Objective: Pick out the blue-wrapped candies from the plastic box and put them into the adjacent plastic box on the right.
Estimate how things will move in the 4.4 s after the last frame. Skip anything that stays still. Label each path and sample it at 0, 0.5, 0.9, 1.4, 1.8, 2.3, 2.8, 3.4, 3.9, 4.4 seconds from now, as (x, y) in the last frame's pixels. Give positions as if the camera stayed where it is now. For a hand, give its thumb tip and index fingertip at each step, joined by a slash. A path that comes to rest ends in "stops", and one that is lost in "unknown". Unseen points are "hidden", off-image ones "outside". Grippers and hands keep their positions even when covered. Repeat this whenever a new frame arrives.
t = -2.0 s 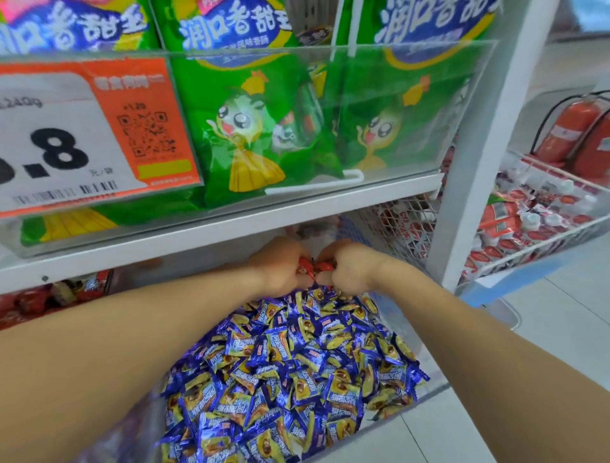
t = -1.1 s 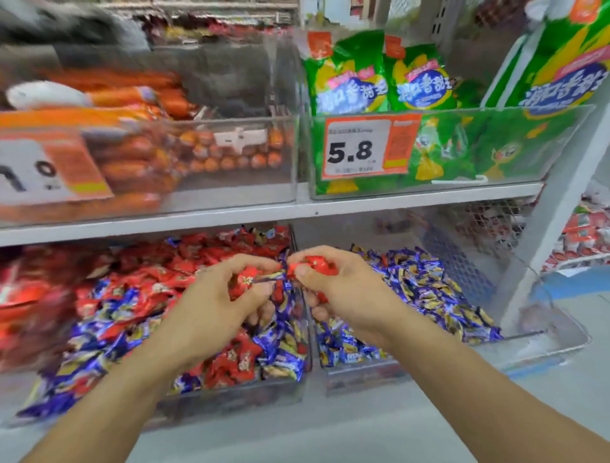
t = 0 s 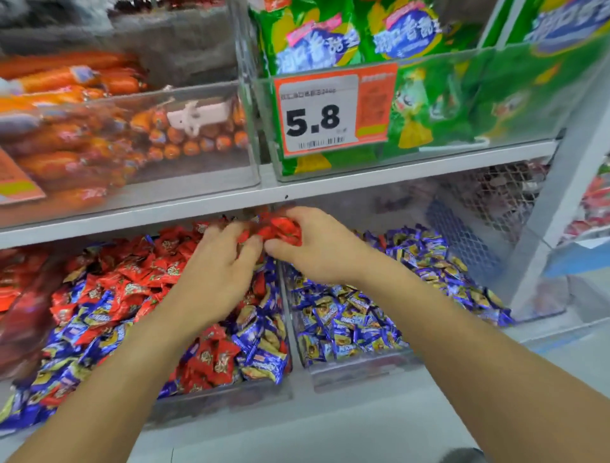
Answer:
red-wrapped candy: hidden hidden (386, 237) (247, 262) hidden hidden hidden hidden hidden hidden
bunch of blue-wrapped candies: hidden hidden hidden hidden hidden hidden hidden (241, 325) (266, 265) (270, 273)
left hand: (255, 235)/(259, 238) (260, 279)/(266, 243) (265, 279)/(265, 256) (240, 285)/(241, 260) (169, 280)/(174, 251) (190, 330)/(202, 279) (176, 358)/(202, 315) (241, 343)/(235, 317) (244, 336)/(242, 318) (284, 338)/(266, 314)
right hand: (265, 243)/(267, 235) (340, 221)/(335, 211) (379, 245)/(378, 232) (260, 262)/(238, 257) (190, 282)/(189, 241) (207, 378)/(193, 298) (255, 347)/(229, 313) (245, 322)/(229, 317) (248, 276)/(247, 273) (253, 281)/(255, 276)

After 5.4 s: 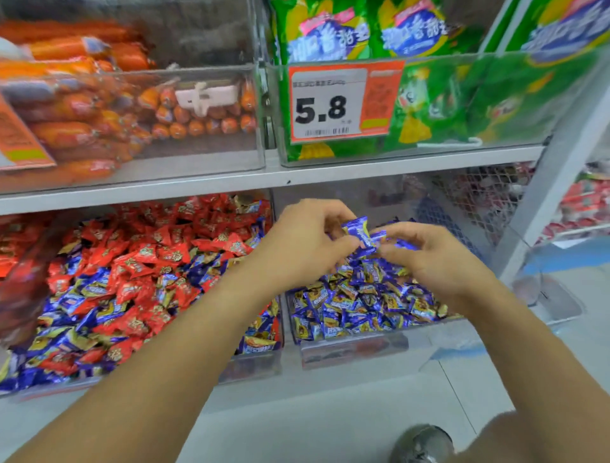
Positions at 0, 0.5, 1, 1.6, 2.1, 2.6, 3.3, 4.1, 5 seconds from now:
bunch of blue-wrapped candies: hidden hidden hidden hidden (183, 282) (180, 279) (201, 275) (261, 239) hidden
bunch of blue-wrapped candies: hidden hidden hidden hidden (230, 293) (232, 267) (230, 258) (342, 243) hidden
left hand: (357, 238)/(361, 229) (249, 311)/(237, 308) (215, 331)/(222, 289) (224, 325)/(230, 300) (186, 289)/(187, 269) (179, 285)/(179, 262) (192, 274)/(199, 257) (268, 239)/(267, 229) (230, 339)/(234, 300)
right hand: (379, 249)/(367, 241) (347, 230)/(336, 220) (229, 321)/(222, 293) (238, 308)/(221, 307) (230, 299)/(214, 294) (231, 318)/(230, 315) (209, 272)/(204, 255) (331, 242)/(328, 237) (254, 337)/(232, 322)

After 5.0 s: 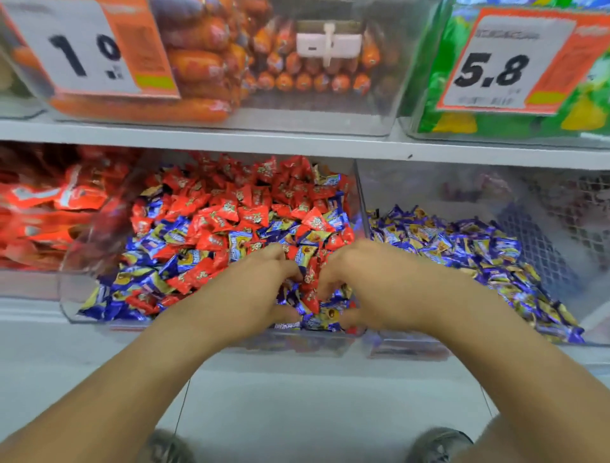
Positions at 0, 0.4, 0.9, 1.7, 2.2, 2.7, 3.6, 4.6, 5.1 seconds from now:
bunch of blue-wrapped candies: hidden hidden (345, 248) (304, 261) (318, 242) (320, 228) (401, 236) hidden hidden
bunch of blue-wrapped candies: hidden hidden hidden (254, 236) (258, 244) (284, 262) (334, 236) hidden hidden
left hand: (305, 313)/(309, 274) (298, 316)/(309, 290) (311, 322)/(320, 304) (271, 241)/(281, 229) (273, 242)/(284, 242) (316, 284)/(295, 276) (361, 212)/(361, 231) (277, 274)/(277, 233) (259, 272)/(268, 244)
right hand: (335, 318)/(313, 298) (326, 305)/(309, 295) (338, 256)/(331, 257) (300, 280)/(292, 245) (303, 261)/(303, 232) (308, 232)/(327, 241) (367, 236)/(371, 247) (296, 254)/(289, 244) (296, 262)/(276, 222)

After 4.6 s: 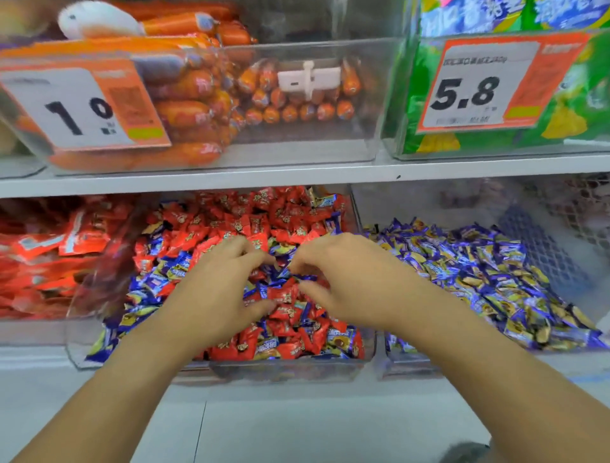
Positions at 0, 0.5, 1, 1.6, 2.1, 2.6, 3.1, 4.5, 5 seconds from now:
bunch of blue-wrapped candies: hidden hidden (305, 233) (310, 247) (303, 259) (308, 231) (330, 233) hidden hidden
bunch of blue-wrapped candies: hidden hidden (270, 256) (268, 246) (252, 242) (260, 244) (289, 250) hidden hidden
left hand: (281, 301)/(277, 260) (262, 301)/(270, 271) (264, 254)/(276, 262) (271, 247)/(261, 247) (251, 238)/(244, 240) (254, 234)/(258, 215) (305, 229)/(316, 226) (286, 318)/(284, 288) (281, 307)/(278, 278)
right hand: (297, 281)/(289, 271) (299, 287)/(276, 248) (307, 235)/(299, 227) (310, 238)/(297, 228) (299, 283)/(295, 245) (303, 244)/(296, 220) (306, 252)/(303, 235) (293, 280)/(285, 256) (286, 301)/(289, 270)

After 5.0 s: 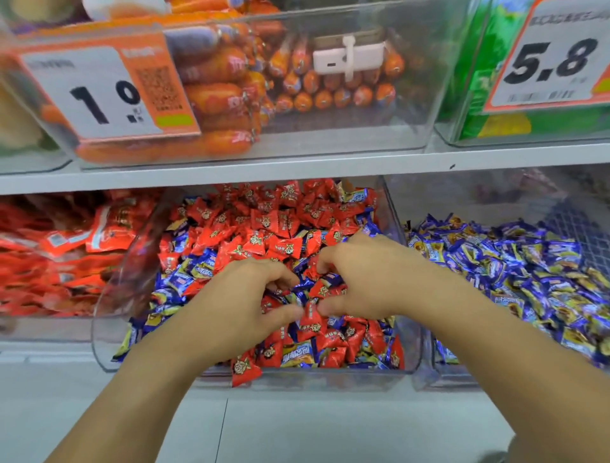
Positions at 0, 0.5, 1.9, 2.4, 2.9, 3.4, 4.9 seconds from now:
bunch of blue-wrapped candies: hidden (329, 282) (338, 337) (338, 279) (293, 301) (314, 273) (509, 219)
bunch of blue-wrapped candies: hidden hidden (294, 330) (258, 305) (253, 291) (270, 305) hidden
left hand: (313, 311)/(307, 279) (293, 365)/(295, 298) (310, 340)/(308, 301) (270, 310)/(282, 284) (271, 300)/(271, 294) (294, 345)/(286, 304) (410, 202)/(416, 223)
right hand: (316, 303)/(318, 270) (321, 279)/(317, 287) (328, 315)/(332, 316) (337, 286)/(305, 285) (285, 299)/(289, 287) (322, 263)/(298, 267) (471, 222)/(472, 210)

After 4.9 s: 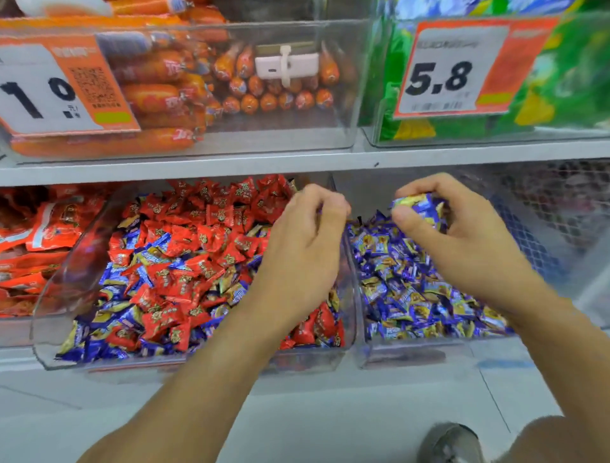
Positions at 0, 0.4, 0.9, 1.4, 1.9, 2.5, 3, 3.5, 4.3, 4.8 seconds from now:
bunch of blue-wrapped candies: hidden hidden hidden (195, 285) (192, 284) (189, 283) (174, 265) (210, 304) (211, 263) hidden
bunch of blue-wrapped candies: hidden hidden hidden hidden hidden (260, 278) (255, 290) (250, 299) (268, 250) (434, 234)
left hand: (340, 195)/(347, 214) (336, 246)/(345, 246) (227, 344)/(236, 312) (203, 290)/(214, 284) (223, 336)/(230, 300) (219, 282)/(212, 288) (201, 250)/(183, 269) (237, 306)/(236, 310) (247, 254)/(243, 262) (402, 244)/(411, 218)
right hand: (392, 212)/(394, 202) (425, 224)/(412, 218) (236, 328)/(231, 310) (274, 332)/(268, 316) (236, 299)/(225, 261) (241, 293)/(241, 276) (241, 297)/(240, 284) (239, 318)/(238, 294) (247, 265)/(238, 242) (427, 219)/(407, 222)

